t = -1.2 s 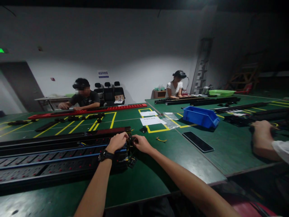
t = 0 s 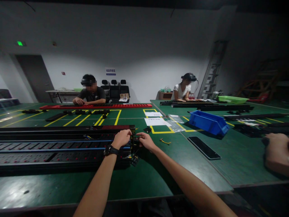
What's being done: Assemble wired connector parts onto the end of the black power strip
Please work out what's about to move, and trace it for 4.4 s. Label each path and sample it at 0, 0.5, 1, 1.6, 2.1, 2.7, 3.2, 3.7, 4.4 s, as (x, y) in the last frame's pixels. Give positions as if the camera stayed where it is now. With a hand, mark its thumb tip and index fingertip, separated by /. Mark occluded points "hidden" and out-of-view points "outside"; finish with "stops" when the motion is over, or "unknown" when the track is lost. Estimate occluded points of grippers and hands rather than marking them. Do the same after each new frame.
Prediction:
short yellow-green wire: (165, 142) (165, 142) (165, 142) (165, 142) hidden hidden (150, 130) (144, 138) (136, 130)
right hand: (139, 139)/(136, 135) (141, 137)/(139, 133) (140, 138)/(138, 134) (140, 139)/(137, 135) (156, 135)/(155, 133) (160, 141)/(160, 138) (151, 132)/(150, 133) (146, 137)/(144, 137) (139, 131)/(137, 128)

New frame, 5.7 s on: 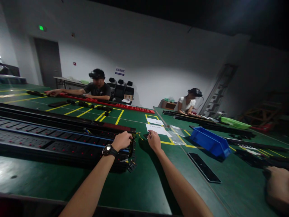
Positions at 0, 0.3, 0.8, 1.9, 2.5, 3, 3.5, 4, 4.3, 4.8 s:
small black connector: (147, 135) (146, 136) (147, 136) (139, 135) stops
right hand: (150, 135)/(147, 131) (150, 138)/(147, 133) (146, 138)/(148, 133) (141, 135)/(139, 134) (141, 135)/(139, 135) (138, 134)/(141, 129) (139, 136)/(139, 135) (140, 137)/(140, 134) (150, 141)/(150, 139) (147, 143)/(147, 145)

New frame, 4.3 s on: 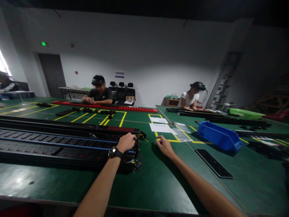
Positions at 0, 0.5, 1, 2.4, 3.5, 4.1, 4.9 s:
right hand: (155, 140)/(154, 138) (152, 143)/(151, 144) (143, 151)/(142, 152) (158, 146)/(161, 150) (135, 165)/(131, 163) (135, 167)/(132, 164) (137, 170)/(131, 161)

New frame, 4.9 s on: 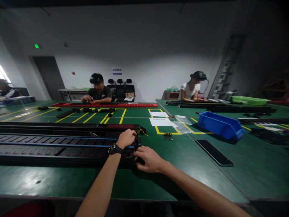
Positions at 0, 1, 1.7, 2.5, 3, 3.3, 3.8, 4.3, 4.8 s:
black connector with grey bracket: (139, 159) (141, 156) (139, 159) (140, 147) (147, 141) (156, 137) (160, 136) (168, 133) (175, 132)
left hand: (133, 135)/(136, 135) (133, 135)/(136, 136) (133, 137)/(136, 136) (133, 136)/(136, 135) (136, 142)/(136, 141) (136, 144)/(134, 143) (135, 144)/(135, 145) (130, 143)/(131, 143) (152, 138)/(151, 139)
right hand: (138, 164)/(132, 156) (143, 161)/(137, 155) (142, 164)/(142, 166) (140, 150)/(137, 147) (151, 142)/(147, 141) (159, 135)/(156, 136) (162, 134)/(159, 135) (171, 130)/(168, 130) (178, 129)/(176, 129)

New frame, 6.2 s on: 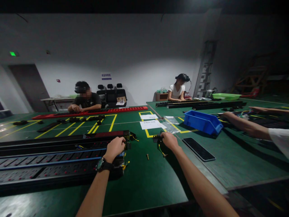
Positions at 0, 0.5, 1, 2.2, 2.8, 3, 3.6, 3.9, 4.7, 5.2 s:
short yellow-green wire: (136, 139) (136, 139) (136, 139) (136, 139) (136, 139) (136, 139) (136, 139) (136, 139) (132, 138) (129, 137)
small black connector: (133, 136) (133, 136) (133, 136) (133, 136) (133, 136) (133, 136) (132, 136) (142, 132) (144, 133) (144, 133)
black rectangular module: hidden (128, 144) (128, 145) (162, 136) (162, 137) (160, 139) (162, 144) stops
left hand: (123, 143)/(125, 142) (124, 144)/(127, 143) (125, 142)/(126, 143) (126, 139)/(126, 139) (154, 153)/(154, 152) (147, 160)/(147, 161) (123, 184)/(120, 198) (122, 183)/(120, 197) stops
right hand: (166, 138)/(161, 137) (135, 145)/(132, 139) (130, 146)/(129, 145) (164, 131)/(162, 132) (164, 138)/(163, 138) (164, 137)/(164, 138) (136, 134)/(136, 135) (145, 132)/(144, 133) (133, 137)/(133, 139) (133, 139)/(133, 140)

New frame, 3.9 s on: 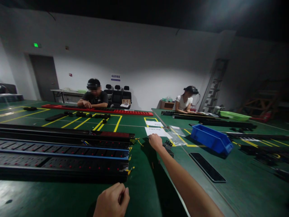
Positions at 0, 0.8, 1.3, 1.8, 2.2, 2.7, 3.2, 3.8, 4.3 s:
short yellow-green wire: (140, 142) (136, 141) (135, 141) (154, 144) hidden hidden hidden hidden hidden
right hand: (151, 138)/(149, 139) (138, 141)/(138, 144) (138, 143)/(137, 145) (156, 145)/(156, 148) (171, 145)/(170, 148) (166, 146)/(165, 146) (147, 159)/(146, 159) stops

